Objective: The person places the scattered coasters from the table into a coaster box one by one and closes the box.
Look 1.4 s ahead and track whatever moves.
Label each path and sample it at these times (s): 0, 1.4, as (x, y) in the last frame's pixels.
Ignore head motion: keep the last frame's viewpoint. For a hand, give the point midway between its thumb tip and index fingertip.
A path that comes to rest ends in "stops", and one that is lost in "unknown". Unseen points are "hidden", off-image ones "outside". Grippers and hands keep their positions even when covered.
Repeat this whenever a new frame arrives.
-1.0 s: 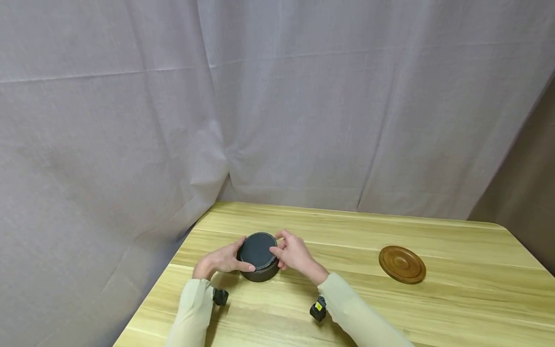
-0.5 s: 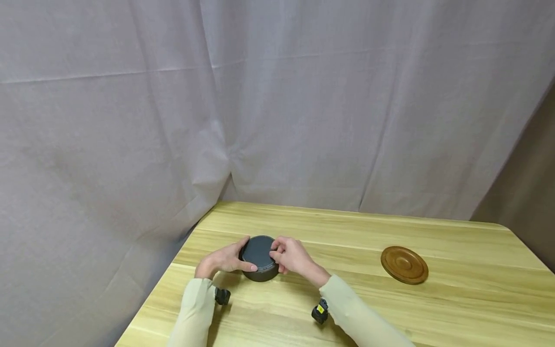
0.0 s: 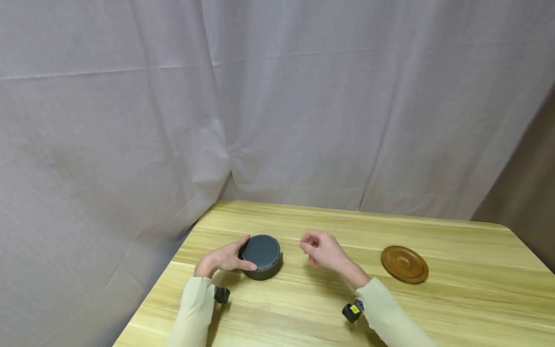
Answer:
right hand: (309, 245) (391, 242)

